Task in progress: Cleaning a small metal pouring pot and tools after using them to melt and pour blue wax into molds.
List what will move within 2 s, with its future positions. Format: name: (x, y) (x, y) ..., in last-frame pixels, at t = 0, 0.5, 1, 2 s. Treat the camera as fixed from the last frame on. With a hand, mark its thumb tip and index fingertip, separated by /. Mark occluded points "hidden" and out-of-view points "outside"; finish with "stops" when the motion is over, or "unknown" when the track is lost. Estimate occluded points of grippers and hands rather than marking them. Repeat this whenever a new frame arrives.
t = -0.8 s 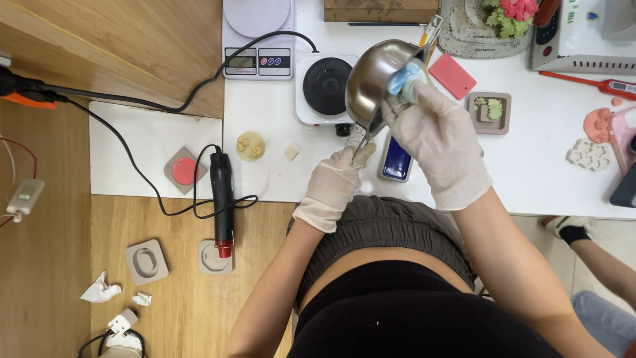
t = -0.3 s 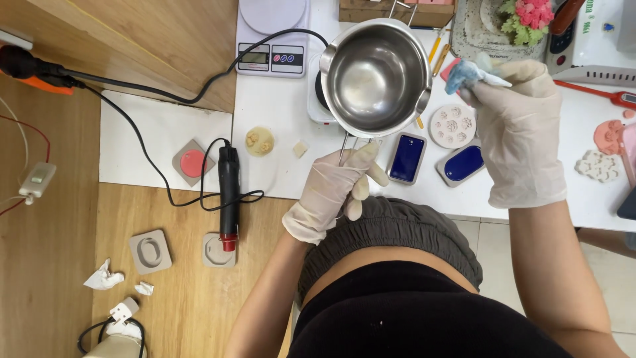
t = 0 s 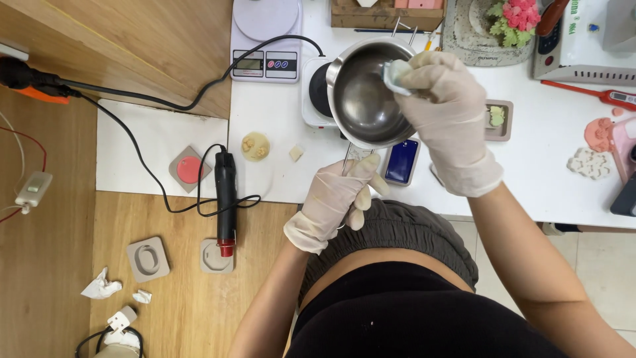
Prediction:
small steel pouring pot: (376, 92) (370, 104) (374, 115) (350, 86)
crumpled blue-stained tissue: (397, 77) (357, 129) (398, 149) (464, 182)
left hand: (375, 157)/(379, 192) (373, 168)/(368, 194) (378, 180)/(379, 191) (360, 130)/(360, 152)
right hand: (394, 87)/(402, 86) (361, 141)/(356, 136) (391, 105)/(402, 100) (472, 178)/(468, 180)

